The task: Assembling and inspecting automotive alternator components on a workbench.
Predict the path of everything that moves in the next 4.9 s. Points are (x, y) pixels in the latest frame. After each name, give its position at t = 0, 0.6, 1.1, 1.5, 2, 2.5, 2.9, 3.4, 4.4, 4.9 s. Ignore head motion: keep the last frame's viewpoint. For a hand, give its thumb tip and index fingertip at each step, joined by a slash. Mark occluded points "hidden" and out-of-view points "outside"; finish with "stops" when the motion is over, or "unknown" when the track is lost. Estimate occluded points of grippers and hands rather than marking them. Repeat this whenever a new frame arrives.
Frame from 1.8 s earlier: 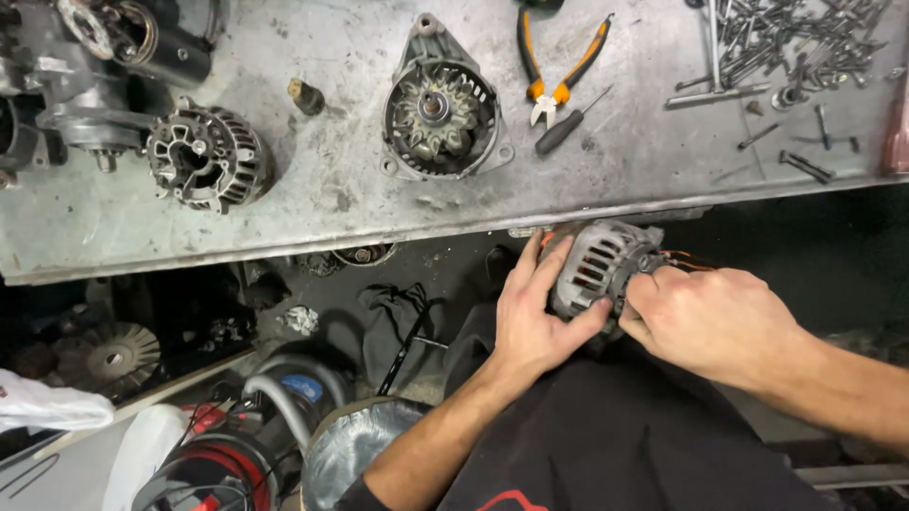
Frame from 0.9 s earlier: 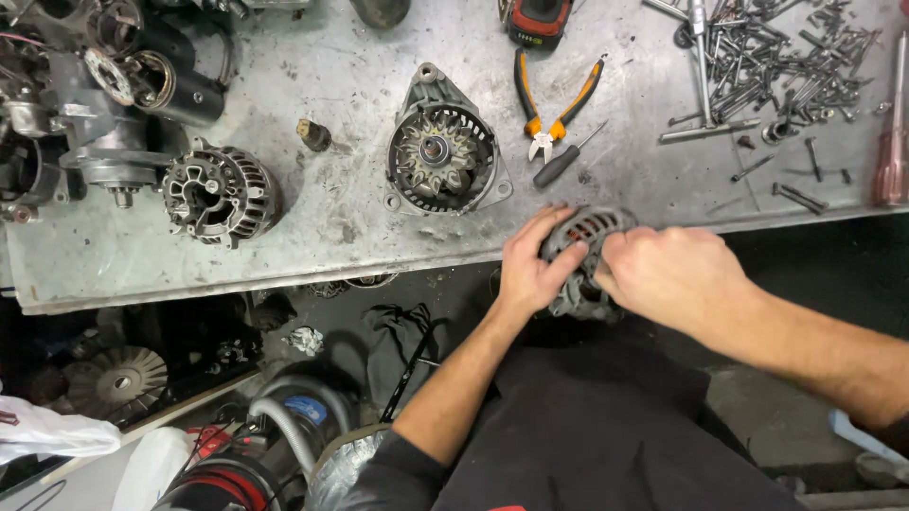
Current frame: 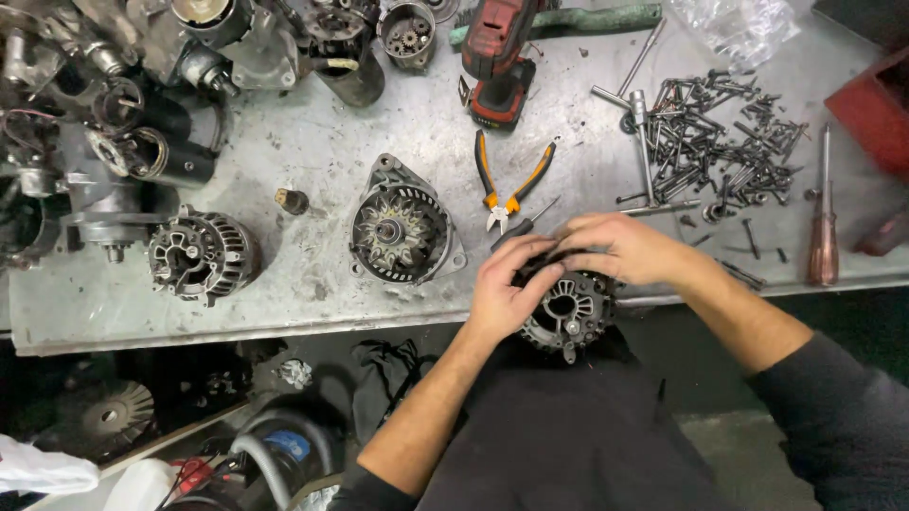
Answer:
alternator rear housing with copper stator and loose wires: (567, 301) (581, 222) (578, 216) (579, 217) (598, 219) (587, 205) (581, 204) stops
left hand: (557, 271)/(551, 247) (613, 255)/(556, 172) (611, 255)/(556, 166) (603, 258)/(564, 162) (612, 260)/(596, 165) (572, 251)/(546, 208) (595, 271)/(578, 231) (592, 261)/(578, 228) (609, 255)/(596, 214) (609, 253)/(595, 213)
right hand: (569, 268)/(556, 255) (607, 150)/(594, 157) (623, 156)/(602, 156) (600, 180)/(582, 185) (603, 157)/(587, 171) (653, 186)/(634, 163) (642, 213)/(633, 201) (635, 203)/(632, 192) (630, 191)/(628, 184) (634, 195)/(630, 190)

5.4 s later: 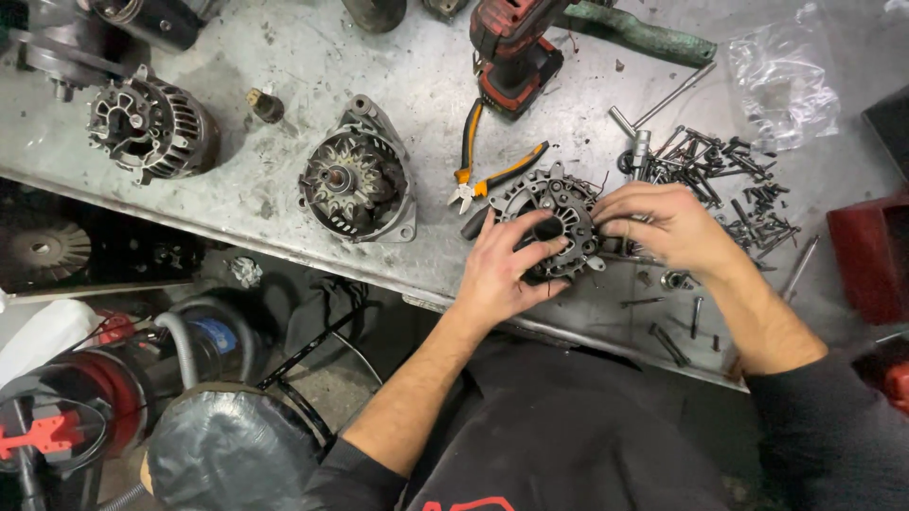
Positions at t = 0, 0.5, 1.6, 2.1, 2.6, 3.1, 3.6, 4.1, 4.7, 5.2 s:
alternator rear housing with copper stator and loose wires: (550, 223) (554, 227) (562, 220) (572, 224) (585, 221) (591, 228) (570, 230) stops
small black-handled screwdriver: (474, 223) (474, 223) (474, 223) (474, 223) hidden hidden hidden (484, 235) (680, 309) (676, 294)
left hand: (560, 290)/(562, 243) (547, 296)/(559, 230) (538, 274)/(531, 261) (550, 286)/(543, 263) (564, 282)/(549, 206) (585, 286)/(556, 241) (503, 223)/(493, 204) (486, 249)/(471, 239) (572, 351)/(554, 317) (571, 314)/(550, 203)
right hand: (607, 234)/(601, 222) (610, 243)/(600, 224) (636, 250)/(630, 244) (624, 257)/(633, 246) (757, 309)/(790, 304) (825, 358)/(876, 375) (770, 325)/(791, 340) (693, 292)/(722, 285) (679, 325)/(663, 303) (675, 298)/(674, 286)

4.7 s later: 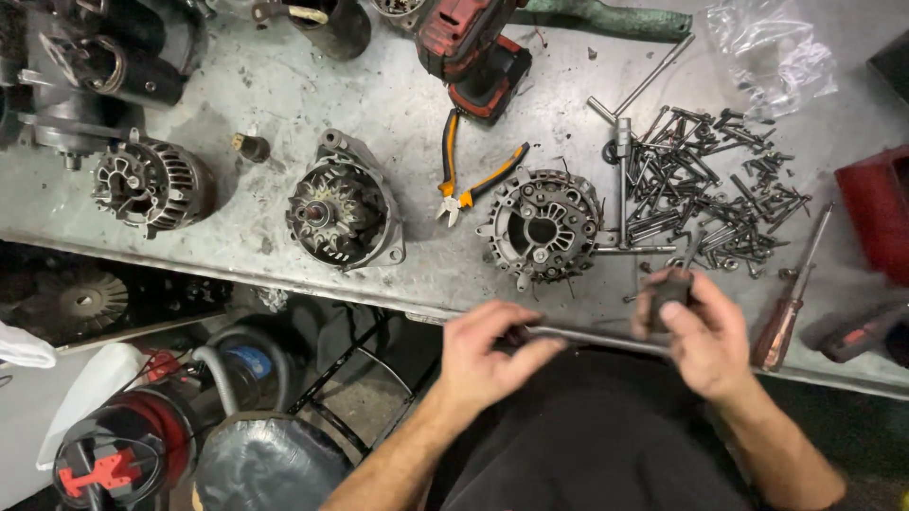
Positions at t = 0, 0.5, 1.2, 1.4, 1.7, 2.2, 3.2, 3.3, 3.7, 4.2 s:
small black-handled screwdriver: (672, 290) (667, 274) (666, 275) (667, 272) (664, 259) (670, 257) (672, 246) (666, 250) (646, 250) (665, 222)
left hand: (556, 346)/(535, 313) (560, 307)/(521, 198) (548, 296)/(524, 197) stops
right hand: (668, 307)/(652, 285) (664, 279)/(664, 266) (658, 279)/(661, 264) (660, 277)/(662, 264) (656, 272)/(671, 252) (658, 264)/(665, 247) (651, 251)/(683, 245) (645, 254)/(676, 246) (648, 274)/(670, 256) (662, 243)/(681, 197)

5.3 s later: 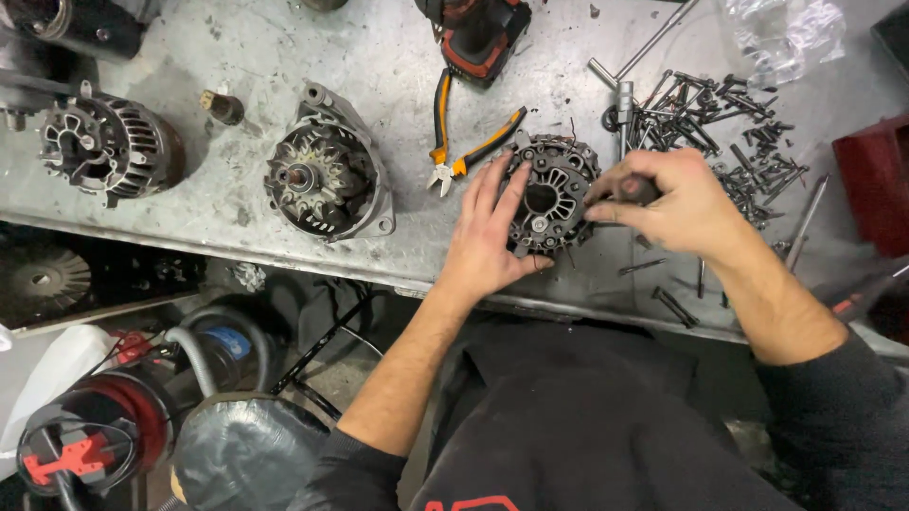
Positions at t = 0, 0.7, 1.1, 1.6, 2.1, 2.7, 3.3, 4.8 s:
alternator rear housing with copper stator and loose wires: (547, 194) (544, 202) (526, 230) (538, 247) (550, 266) (573, 295) (580, 297) (606, 319)
small black-handled screwdriver: (635, 189) (619, 163) (645, 168) stops
left hand: (546, 269)/(525, 165) (489, 189)/(485, 184) (450, 211)/(472, 199) (469, 269)/(467, 191) (448, 263)/(484, 225) (518, 331)/(510, 228) (506, 301)/(519, 223) (536, 300)/(551, 233)
right hand: (595, 213)/(613, 199) (594, 159)/(607, 145) (552, 215)/(564, 173) (546, 287)/(568, 179) (621, 352)/(608, 198) (623, 336)/(612, 221) (621, 337)/(614, 219) (648, 367)/(657, 246)

